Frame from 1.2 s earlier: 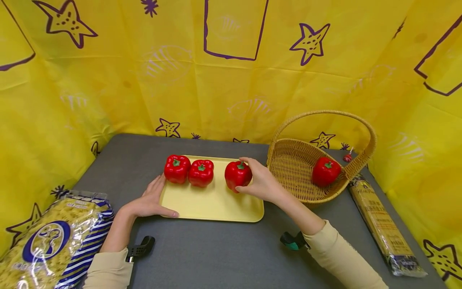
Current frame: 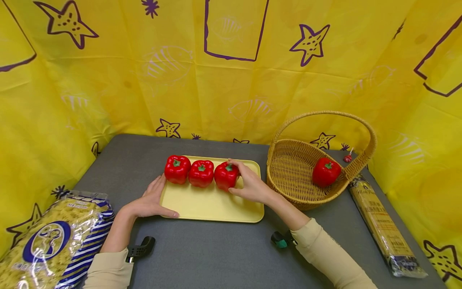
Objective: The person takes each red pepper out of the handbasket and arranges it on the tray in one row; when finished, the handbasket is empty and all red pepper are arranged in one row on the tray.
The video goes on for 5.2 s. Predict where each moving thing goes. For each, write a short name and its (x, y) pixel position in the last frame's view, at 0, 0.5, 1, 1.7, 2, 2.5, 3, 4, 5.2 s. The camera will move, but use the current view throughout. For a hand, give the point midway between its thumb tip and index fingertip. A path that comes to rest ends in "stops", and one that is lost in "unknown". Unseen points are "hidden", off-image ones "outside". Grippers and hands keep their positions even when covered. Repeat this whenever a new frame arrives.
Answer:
right hand: (225, 176) (225, 175) (230, 175) (247, 172) (256, 171) (275, 169) (297, 165) (323, 164) (321, 167)

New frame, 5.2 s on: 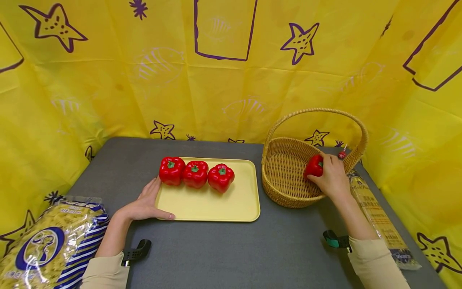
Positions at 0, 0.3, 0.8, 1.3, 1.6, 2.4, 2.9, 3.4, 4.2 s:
red bell pepper: (316, 169) (312, 169) (301, 169) (292, 167) (286, 167) (266, 171) (259, 173) (253, 177) (248, 182)
right hand: (315, 165) (310, 166) (299, 165) (289, 165) (282, 164) (262, 169) (255, 172) (247, 178) (242, 182)

